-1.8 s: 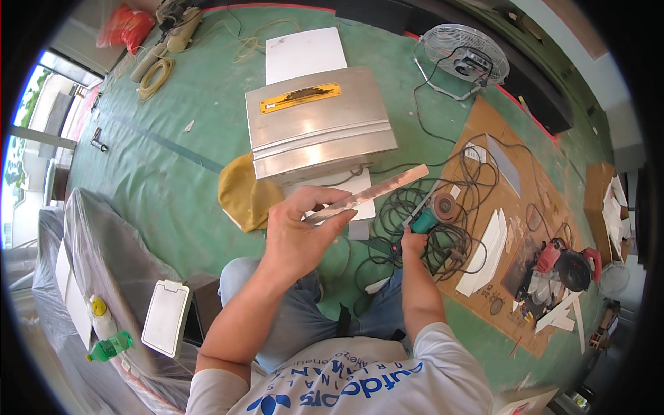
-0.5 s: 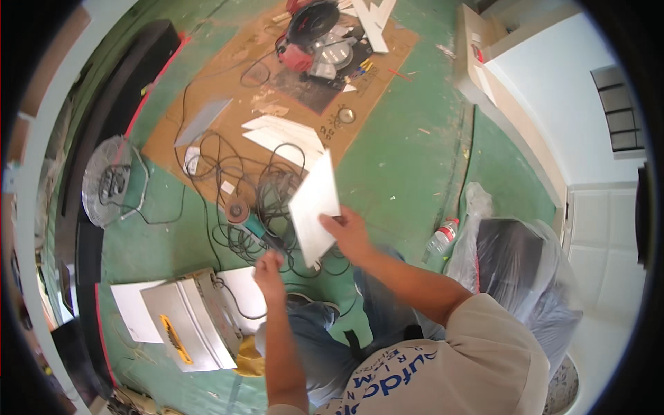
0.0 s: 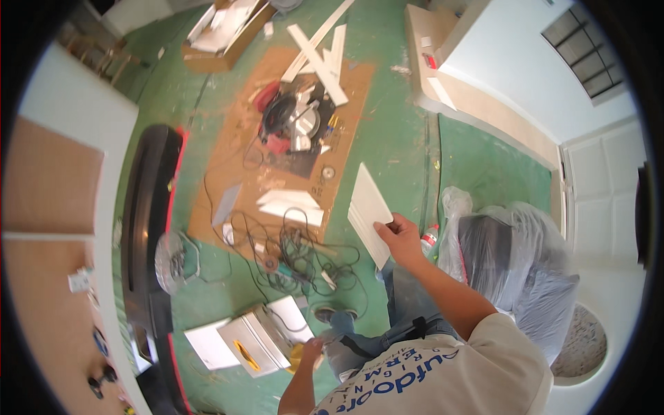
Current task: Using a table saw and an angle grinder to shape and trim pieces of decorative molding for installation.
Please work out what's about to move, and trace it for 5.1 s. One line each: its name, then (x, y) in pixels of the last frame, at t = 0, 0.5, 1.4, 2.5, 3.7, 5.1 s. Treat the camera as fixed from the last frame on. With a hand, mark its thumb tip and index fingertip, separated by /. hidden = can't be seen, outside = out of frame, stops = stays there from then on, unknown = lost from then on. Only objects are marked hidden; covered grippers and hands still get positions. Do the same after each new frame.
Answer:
notched white molding piece: (369, 214) (424, 95) (472, 117) (435, 3) outside (524, 42)
left hand: (323, 342)/(323, 337) (324, 273)/(325, 269) (354, 60)/(352, 64) outside outside (514, 43)/(513, 44)
right hand: (377, 225)/(377, 222) (442, 108)/(441, 113) (471, 119)/(476, 127) (438, 1)/(429, 1) outside/(473, 0) (518, 34)/(520, 40)

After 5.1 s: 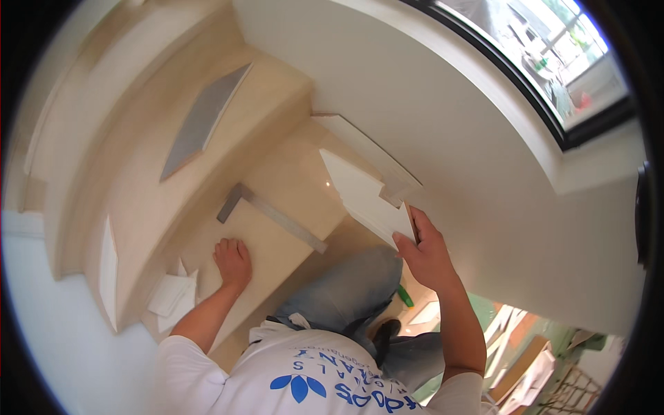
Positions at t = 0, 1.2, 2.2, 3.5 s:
notched white molding piece: (367, 199) (330, 110) (324, 101) (343, 98)
left hand: (242, 246)/(241, 246) (333, 124)/(339, 132) (344, 137)/(329, 122) (346, 137)/(327, 114)
right hand: (399, 236)/(402, 210) (332, 94)/(324, 81) (325, 78)/(317, 67) unknown

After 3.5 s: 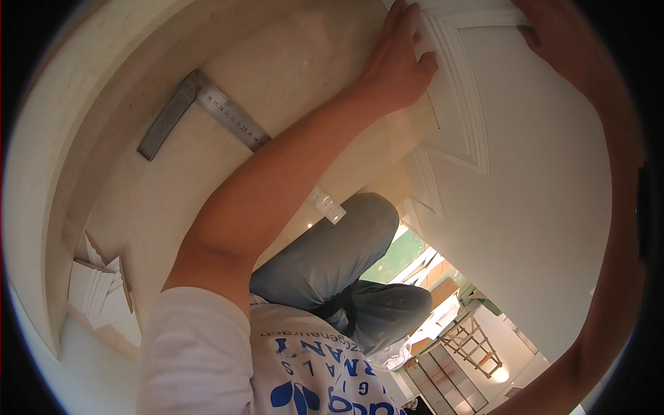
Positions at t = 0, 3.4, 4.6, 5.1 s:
notched white molding piece: (462, 10) (446, 16) hidden outside
left hand: (429, 57)/(412, 7) (413, 39)/outside (401, 22)/outside (395, 23)/outside

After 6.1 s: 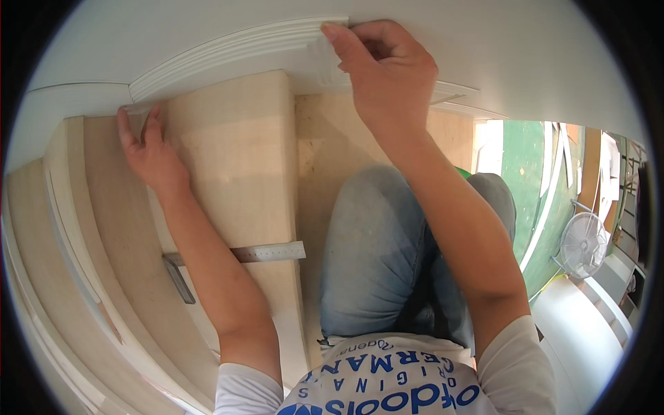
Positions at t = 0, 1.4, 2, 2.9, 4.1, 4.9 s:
notched white molding piece: (88, 101) (103, 135) (97, 155) (87, 135) (93, 119) (89, 108)
left hand: (154, 118)/(128, 111) (169, 116)/(131, 103) (195, 101)/(145, 94) (178, 106)/(141, 100) (177, 104)/(142, 102) (201, 102)/(170, 67)
right hand: (328, 33)/(344, 42) (345, 21)/(359, 30) (358, 20)/(371, 34) (363, 22)/(372, 37) (339, 31)/(357, 42) (327, 41)/(345, 47)

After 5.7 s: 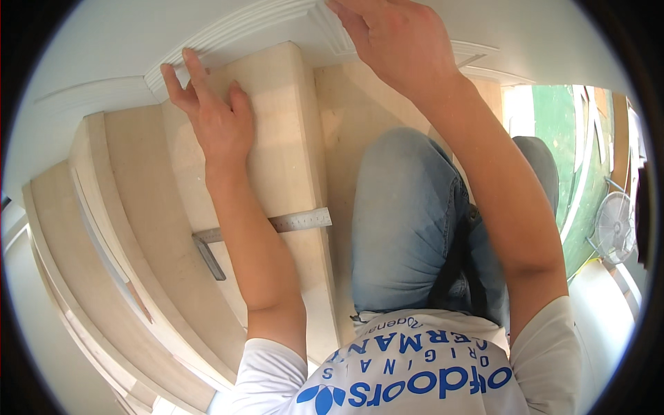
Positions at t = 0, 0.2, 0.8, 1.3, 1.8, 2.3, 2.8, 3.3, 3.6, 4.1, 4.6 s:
notched white molding piece: (99, 95) (99, 95) (99, 95) (99, 95) (99, 95) (99, 95) (99, 95) (123, 104) (129, 95) (122, 110) (119, 105)
left hand: (233, 87)/(192, 50) (234, 82)/(188, 51) (239, 78)/(184, 59) (228, 83)/(178, 64) (219, 87)/(172, 69) (244, 78)/(196, 52) (241, 74)/(199, 52) (222, 77)/(178, 66) (222, 76)/(173, 70) (226, 74)/(175, 67) (227, 74)/(178, 66)
right hand: (352, 15)/outside (353, 15)/outside (355, 67)/(326, 18) (454, 155)/(457, 141) (423, 147)/(428, 134) (411, 114)/(411, 106) (236, 63)/(211, 65) (117, 65)/(94, 86) (114, 55)/(99, 72) (106, 79)/(96, 89) (106, 77)/(97, 85)

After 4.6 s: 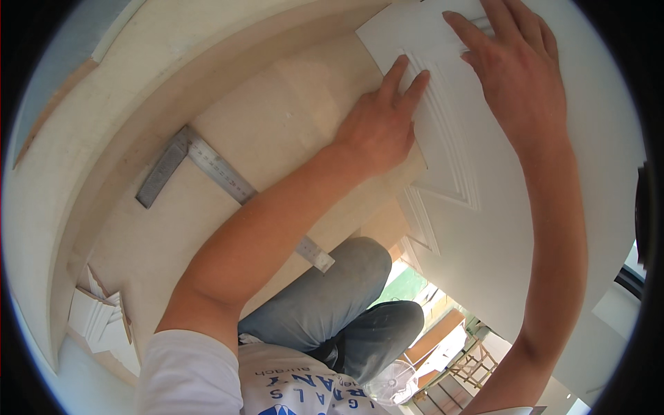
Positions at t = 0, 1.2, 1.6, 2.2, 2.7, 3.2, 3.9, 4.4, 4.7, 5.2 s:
notched white molding piece: (425, 29) (438, 25) (438, 27) (436, 26) (440, 73) (490, 350) (438, 345) (485, 352) (517, 318) (565, 250)
left hand: (404, 124)/(418, 76) (409, 126)/(418, 76) (408, 127)/(423, 82) (409, 126)/(430, 85) (401, 128)/(413, 96) (358, 73)/(362, 58) (441, 340)/(448, 331) (488, 356)/(486, 348) (521, 323)/(519, 313) (570, 252)/(567, 244)
right hand: (480, 53)/(471, 28) (532, 52)/(541, 42) (531, 46)/(525, 35) (500, 25)/(515, 22) (514, 55)/(518, 66) (497, 375)/(499, 364) (422, 355)/(422, 349) (455, 376)/(453, 369) (437, 360)/(432, 354) (501, 299)/(498, 295)

